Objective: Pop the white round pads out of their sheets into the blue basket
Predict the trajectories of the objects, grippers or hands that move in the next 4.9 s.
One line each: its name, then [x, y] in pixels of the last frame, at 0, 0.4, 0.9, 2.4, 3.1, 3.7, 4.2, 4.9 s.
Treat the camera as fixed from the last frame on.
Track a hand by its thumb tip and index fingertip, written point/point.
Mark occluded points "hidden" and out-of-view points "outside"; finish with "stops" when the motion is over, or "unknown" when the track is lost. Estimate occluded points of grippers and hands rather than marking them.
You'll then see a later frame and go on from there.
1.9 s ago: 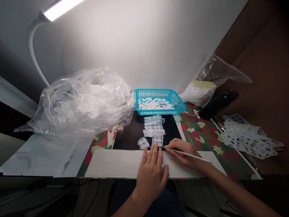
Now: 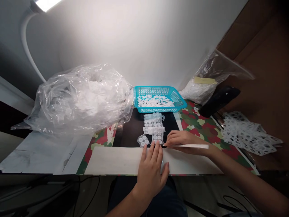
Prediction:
white craft knife: [186, 146] [186, 144] [186, 144] [186, 146] [185, 150] [180, 165] [178, 164] [194, 153]
left hand: [168, 163]/[164, 146] [168, 163]/[164, 146] [169, 164]/[164, 145] [167, 164]/[164, 146] [162, 163]/[159, 146] [163, 163]/[160, 147] [162, 162]/[160, 147] [148, 152]/[148, 149]
right hand: [170, 147]/[165, 148] [170, 146]/[165, 147] [171, 148]/[166, 148] [170, 144]/[165, 143] [166, 146]/[162, 146] [165, 152]/[159, 150] [165, 148]/[159, 147] [173, 148]/[170, 147]

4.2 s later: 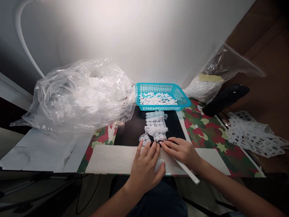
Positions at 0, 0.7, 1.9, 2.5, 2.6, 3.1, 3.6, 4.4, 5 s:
white craft knife: [181, 164] [198, 154] [179, 168] [175, 169] [175, 170] [174, 168] [170, 171] [175, 178] [174, 184]
left hand: [164, 162]/[162, 146] [150, 151]/[150, 148] [146, 144]/[142, 143] [148, 145]/[144, 139] [147, 145]/[145, 139] [148, 149]/[148, 141] [146, 152]/[147, 144] [147, 151]/[140, 140] [148, 151]/[142, 146]
right hand: [167, 147]/[161, 146] [176, 148]/[173, 147] [159, 152]/[155, 150] [157, 153]/[151, 151] [157, 153]/[153, 152] [156, 154]/[152, 153] [154, 154]/[149, 154] [156, 159]/[151, 158] [155, 160]/[149, 153]

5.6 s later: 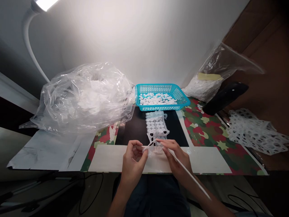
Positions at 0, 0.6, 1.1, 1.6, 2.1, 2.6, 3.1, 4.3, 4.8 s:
white craft knife: [186, 171] [183, 106] [187, 135] [182, 169] [177, 170] [173, 174] [173, 173] [196, 136] [176, 112]
left hand: [147, 149]/[142, 146] [148, 149]/[143, 139] [148, 148]/[142, 142] [148, 147]/[143, 141] [148, 147]/[143, 141] [148, 148]/[143, 142] [148, 148]/[143, 143] [148, 149]/[143, 146] [145, 147]/[145, 144]
right hand: [165, 151]/[160, 145] [171, 101]/[170, 101] [166, 127]/[162, 123] [161, 157]/[157, 151] [159, 157]/[154, 150] [155, 156]/[150, 152] [156, 156]/[150, 152] [176, 120]/[172, 114] [165, 106]/[162, 105]

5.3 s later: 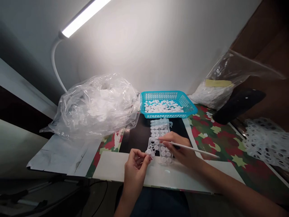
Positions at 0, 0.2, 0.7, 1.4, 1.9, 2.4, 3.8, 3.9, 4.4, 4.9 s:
white craft knife: [190, 148] [177, 154] [170, 158] [170, 167] [169, 170] [172, 161] [174, 155] [175, 158] [175, 163] [179, 146]
left hand: [149, 155]/[143, 157] [148, 157]/[144, 160] [144, 160]/[143, 162] [143, 161]/[141, 164] [143, 162]/[138, 166] [144, 160]/[140, 163] [147, 155]/[139, 155] [147, 155]/[139, 155] [146, 156]/[137, 157] [145, 157]/[136, 159]
right hand: [166, 143]/[160, 139] [158, 155]/[152, 153] [154, 159]/[147, 159] [152, 165]/[145, 164] [150, 166]/[145, 165] [155, 160]/[146, 159] [157, 156]/[149, 155] [157, 157]/[148, 157] [158, 159]/[147, 156] [161, 147]/[155, 146]

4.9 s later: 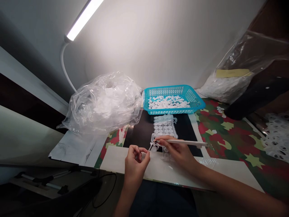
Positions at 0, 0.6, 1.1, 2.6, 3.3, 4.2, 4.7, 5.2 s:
white craft knife: [182, 142] [202, 120] [193, 142] [170, 147] [167, 155] [170, 155] [177, 162] [179, 170]
left hand: [148, 152]/[138, 154] [147, 152]/[139, 152] [148, 150]/[140, 148] [149, 154]/[143, 152] [148, 154]/[143, 152] stops
right hand: [163, 143]/[156, 141] [182, 113]/[175, 108] [168, 138]/[162, 135] [155, 152]/[151, 155] [155, 157]/[149, 158] [155, 158]/[148, 157] [157, 156]/[146, 152] [156, 159]/[146, 154]

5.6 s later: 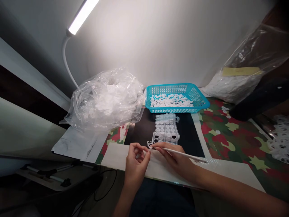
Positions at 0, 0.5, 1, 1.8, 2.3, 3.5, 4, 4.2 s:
white craft knife: [182, 154] [210, 127] [209, 108] [197, 148] [198, 152] [198, 160] stops
left hand: [149, 151]/[142, 149] [147, 152]/[141, 150] [148, 156]/[145, 153] [163, 154]/[164, 157] [166, 157]/[162, 154] [164, 156]/[162, 156] [165, 158]/[163, 155] [165, 156]/[162, 151]
right hand: [160, 149]/[152, 148] [181, 122]/[174, 119] [191, 103]/[183, 98] [178, 153]/[171, 151] [178, 157]/[170, 156] stops

